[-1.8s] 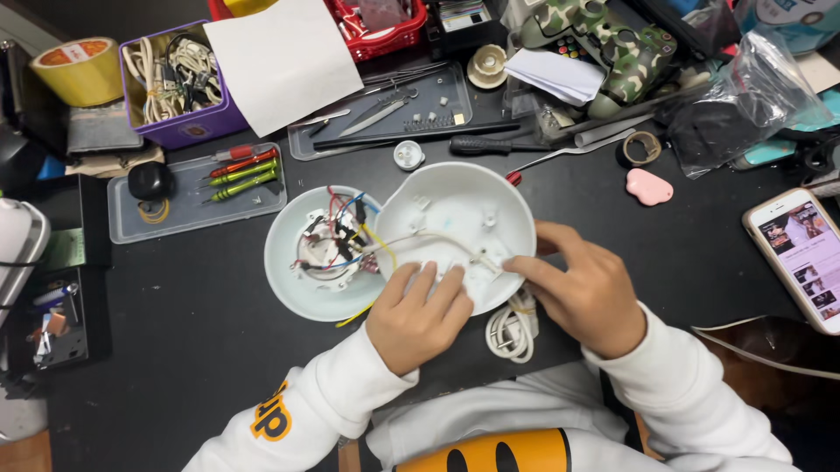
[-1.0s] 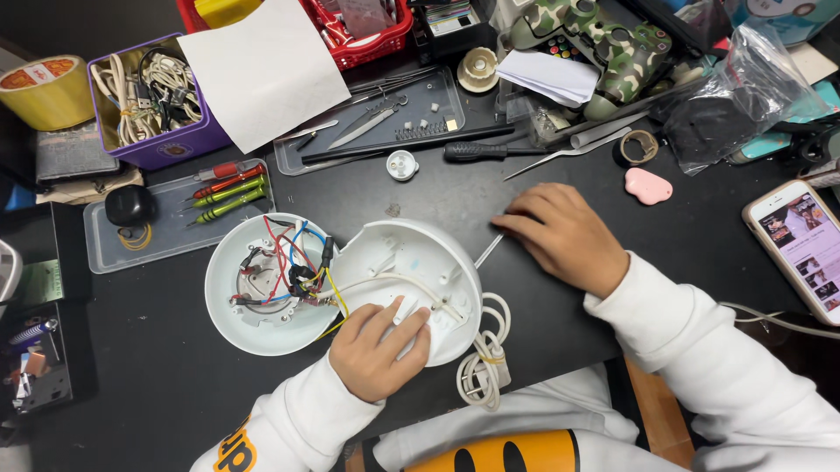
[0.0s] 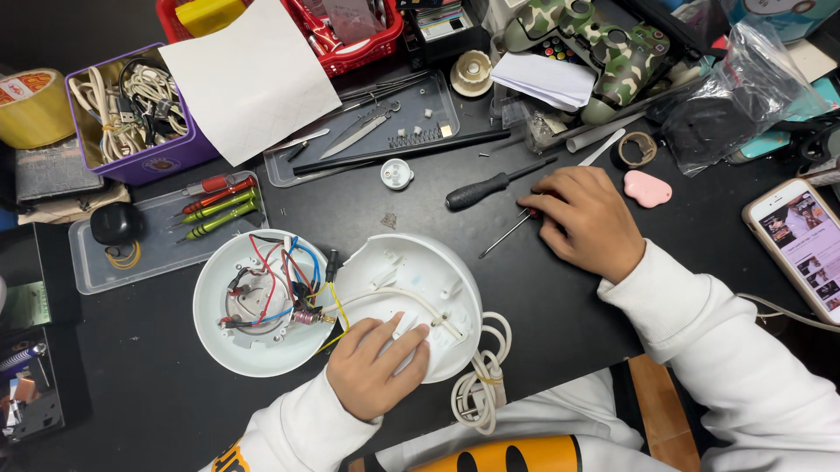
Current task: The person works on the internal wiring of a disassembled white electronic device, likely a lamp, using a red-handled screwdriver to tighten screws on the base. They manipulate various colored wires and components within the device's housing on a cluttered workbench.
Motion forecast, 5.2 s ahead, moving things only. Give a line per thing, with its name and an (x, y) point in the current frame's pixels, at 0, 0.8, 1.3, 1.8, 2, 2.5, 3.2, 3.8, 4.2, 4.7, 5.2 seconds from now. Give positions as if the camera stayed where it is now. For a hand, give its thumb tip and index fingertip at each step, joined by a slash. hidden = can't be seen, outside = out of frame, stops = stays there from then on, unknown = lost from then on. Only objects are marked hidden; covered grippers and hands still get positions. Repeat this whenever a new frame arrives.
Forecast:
white round plastic base shell: (409, 304) (413, 293) (410, 289) (408, 304) (412, 304) (414, 293) (425, 285) (417, 263) (419, 264) (424, 260) (429, 260)
red-handled screwdriver: (522, 218) (522, 218) (522, 218) (522, 218) (522, 218) (522, 218) (522, 218) (531, 201) (534, 203) (529, 202) (470, 183)
coiled white power cord: (480, 380) (480, 380) (480, 380) (480, 380) (480, 380) (480, 380) (480, 380) (470, 354) stops
left hand: (423, 341)/(422, 352) (418, 336)/(422, 344) (428, 347)/(428, 336) (430, 345)/(426, 334) (432, 349)/(430, 333) (428, 346)/(426, 337) (437, 341)/(446, 328) (425, 325)/(436, 312) (438, 328)/(442, 313) (448, 326)/(447, 308) (450, 331)/(454, 307)
right hand: (549, 210)/(524, 201) (494, 156)/(479, 156) (280, 195)/(260, 199) (240, 230)/(231, 229) (242, 229)/(230, 230) (278, 213)/(254, 206) (506, 198)/(504, 196) (543, 212)/(538, 194) (545, 210)/(537, 195) (545, 218)/(535, 212) (470, 199)/(449, 196)

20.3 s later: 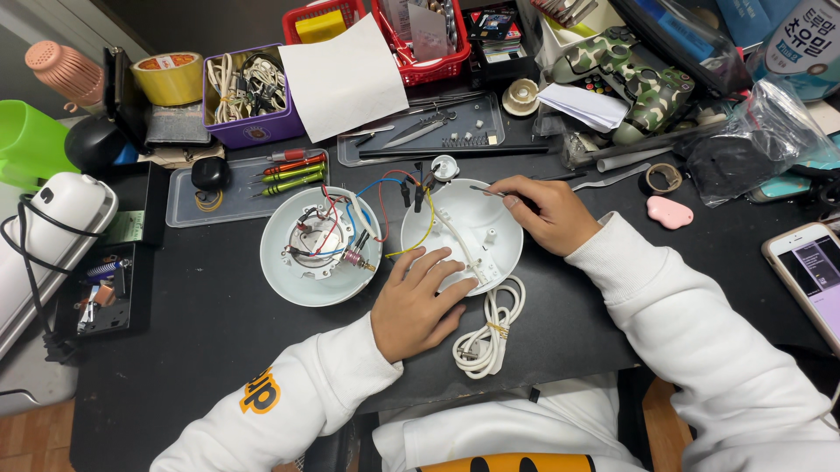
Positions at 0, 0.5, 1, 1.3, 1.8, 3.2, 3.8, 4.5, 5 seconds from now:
red-handled screwdriver: (503, 194) (526, 184) (529, 177) (535, 161) (547, 168) (501, 227) (500, 234) (496, 238) (496, 241)
right hand: (507, 192)/(488, 188) (531, 185)/(517, 180) (545, 187)/(504, 161) (541, 167)/(534, 127) (565, 157)/(591, 130) (503, 229)/(515, 190) (495, 242)/(516, 205) (493, 239)/(497, 211) (504, 238)/(500, 209)

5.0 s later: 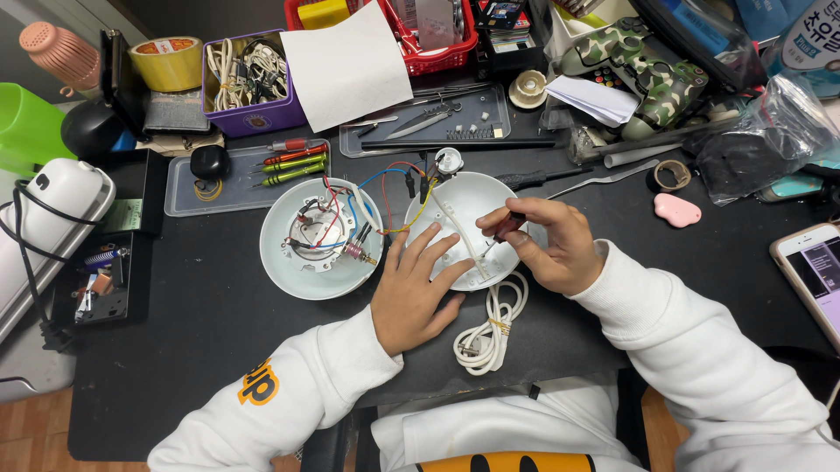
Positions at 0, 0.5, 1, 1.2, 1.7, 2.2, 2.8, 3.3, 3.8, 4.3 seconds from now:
right hand: (509, 233)/(505, 203) (503, 243)/(506, 224) (491, 242)/(493, 219) (496, 237)/(496, 216) (516, 234)/(503, 221) (495, 243)/(499, 220) stops

